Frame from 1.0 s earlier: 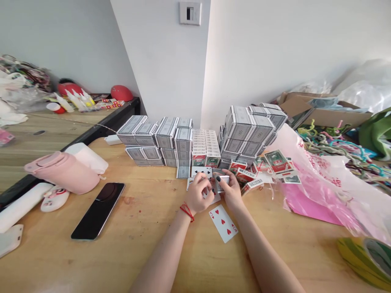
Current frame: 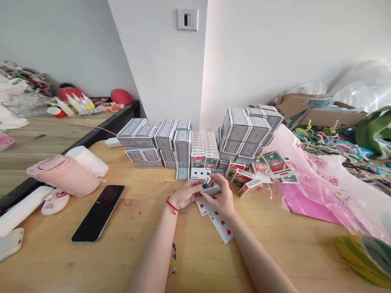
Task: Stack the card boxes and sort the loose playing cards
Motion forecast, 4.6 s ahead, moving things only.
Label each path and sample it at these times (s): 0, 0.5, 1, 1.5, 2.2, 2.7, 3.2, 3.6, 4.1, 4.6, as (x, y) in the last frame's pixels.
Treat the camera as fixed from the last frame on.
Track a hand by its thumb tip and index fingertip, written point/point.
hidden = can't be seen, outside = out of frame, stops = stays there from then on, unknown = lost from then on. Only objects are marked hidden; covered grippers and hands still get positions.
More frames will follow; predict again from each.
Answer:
folded grey-backed playing cards: (211, 188) (210, 184) (211, 181) (210, 184) (210, 184) (210, 185) (210, 185) (208, 183) stops
left hand: (204, 187)/(207, 183) (209, 188)/(208, 177) (212, 192)/(211, 177) (211, 193)/(211, 176) (208, 192)/(211, 176) (207, 193)/(212, 177) (210, 194)/(214, 178) (208, 191)/(210, 176) (205, 184)/(205, 177) (203, 180)/(204, 180)
right hand: (203, 194)/(214, 175) (213, 183)/(215, 174) (216, 185)/(212, 173) (217, 180)/(213, 172) (215, 182)/(210, 183) (216, 183)/(211, 185) (217, 183)/(212, 184) (213, 184)/(215, 193) (214, 185)/(210, 180) (214, 185)/(211, 183)

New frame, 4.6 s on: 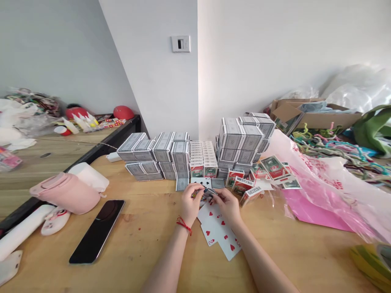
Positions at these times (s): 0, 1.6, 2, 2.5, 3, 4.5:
folded grey-backed playing cards: (206, 193) hidden (164, 193) (170, 190) (170, 187) (170, 186)
right hand: (214, 195)/(211, 193) (216, 192)/(214, 193) (217, 192)/(215, 193) (217, 192)/(215, 193) (217, 192)/(215, 192) (224, 187)/(223, 188)

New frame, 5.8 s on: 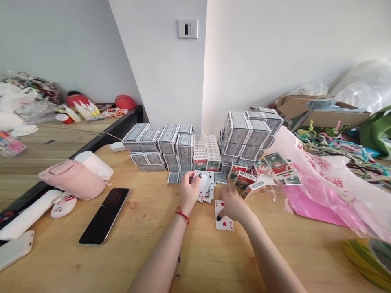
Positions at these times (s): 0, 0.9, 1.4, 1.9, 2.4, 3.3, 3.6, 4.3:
red hearts playing card: (224, 215) (215, 184) (214, 181) (214, 183) stops
left hand: (198, 177)/(197, 174) (208, 180)/(207, 177) (207, 181)/(204, 176) (208, 180)/(207, 187) stops
right hand: (221, 219)/(222, 201) (214, 183)/(216, 190) (219, 183)/(219, 185) (220, 183)/(220, 186) (219, 183)/(220, 184) (219, 184)/(219, 183) stops

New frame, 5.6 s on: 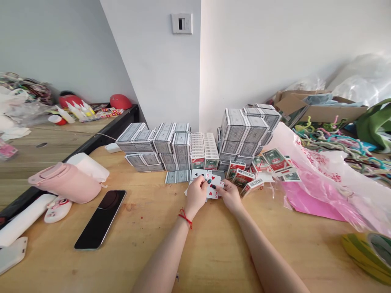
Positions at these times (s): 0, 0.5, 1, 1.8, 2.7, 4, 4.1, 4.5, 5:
red hearts playing card: (213, 186) (212, 186) (210, 184) (207, 184) (209, 184) (204, 186) (204, 186) (204, 186) (209, 181)
two of hearts playing card: (208, 186) (209, 186) (217, 185) hidden hidden hidden hidden hidden (208, 182)
left hand: (207, 182)/(207, 188) (209, 182)/(209, 195) (206, 180)/(205, 190) (211, 185)/(212, 190) (205, 181)/(205, 189) (211, 181)/(212, 180) (210, 180)/(211, 180) (211, 180)/(211, 179) (204, 178)/(204, 172)
right hand: (214, 187)/(218, 187) (214, 187)/(215, 185) (218, 185)/(213, 180) (215, 185)/(214, 182) (215, 182)/(213, 190) (208, 189)/(214, 199) (208, 189)/(213, 200) (208, 189)/(212, 201) (214, 183)/(214, 193)

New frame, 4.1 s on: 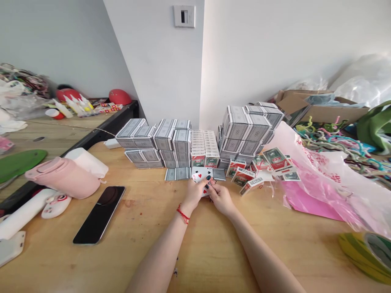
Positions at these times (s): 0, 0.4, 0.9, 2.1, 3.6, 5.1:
red hearts playing card: (203, 184) (204, 184) (209, 179) (210, 182) (211, 185) (205, 191)
two of hearts playing card: hidden hidden (208, 180) (210, 182) (211, 186) (205, 191)
left hand: (210, 178)/(211, 178) (211, 178)/(211, 177) (204, 175)/(204, 170) (206, 178)/(205, 168) (207, 179)/(206, 177) (203, 181)/(210, 182)
right hand: (208, 186)/(213, 198) (208, 187)/(212, 198) (214, 181)/(213, 191) (216, 181)/(214, 171) (218, 181)/(215, 177) (212, 184)/(209, 183)

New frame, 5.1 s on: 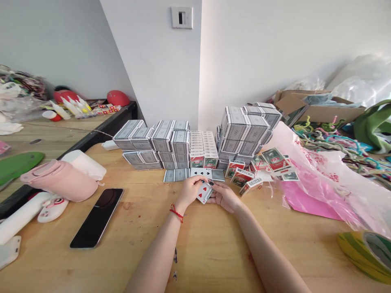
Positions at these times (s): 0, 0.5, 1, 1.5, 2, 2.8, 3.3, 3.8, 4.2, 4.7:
red hearts playing card: (204, 192) (204, 192) (204, 194) (205, 194) (205, 194) (209, 181) (205, 186) (207, 191) (208, 186) (209, 184)
two of hearts playing card: (204, 192) (204, 192) (204, 194) (205, 194) (205, 194) (209, 181) (205, 186) (207, 191) (208, 186) (209, 184)
left hand: (202, 182)/(209, 183) (203, 182)/(211, 178) (209, 183)/(204, 193) (209, 182)/(206, 192) (207, 180)/(209, 187) (207, 181)/(206, 179) (201, 176)/(203, 174) (207, 180)/(209, 182) (202, 177)/(206, 175) (205, 180)/(207, 178)
right hand: (211, 185)/(208, 185) (210, 189)/(204, 190) (208, 189)/(203, 189) (209, 188)/(204, 189) (207, 187)/(202, 191) (216, 180)/(212, 179) (212, 183)/(213, 186) (210, 185)/(212, 190) (215, 182)/(217, 188) (216, 182)/(213, 179)

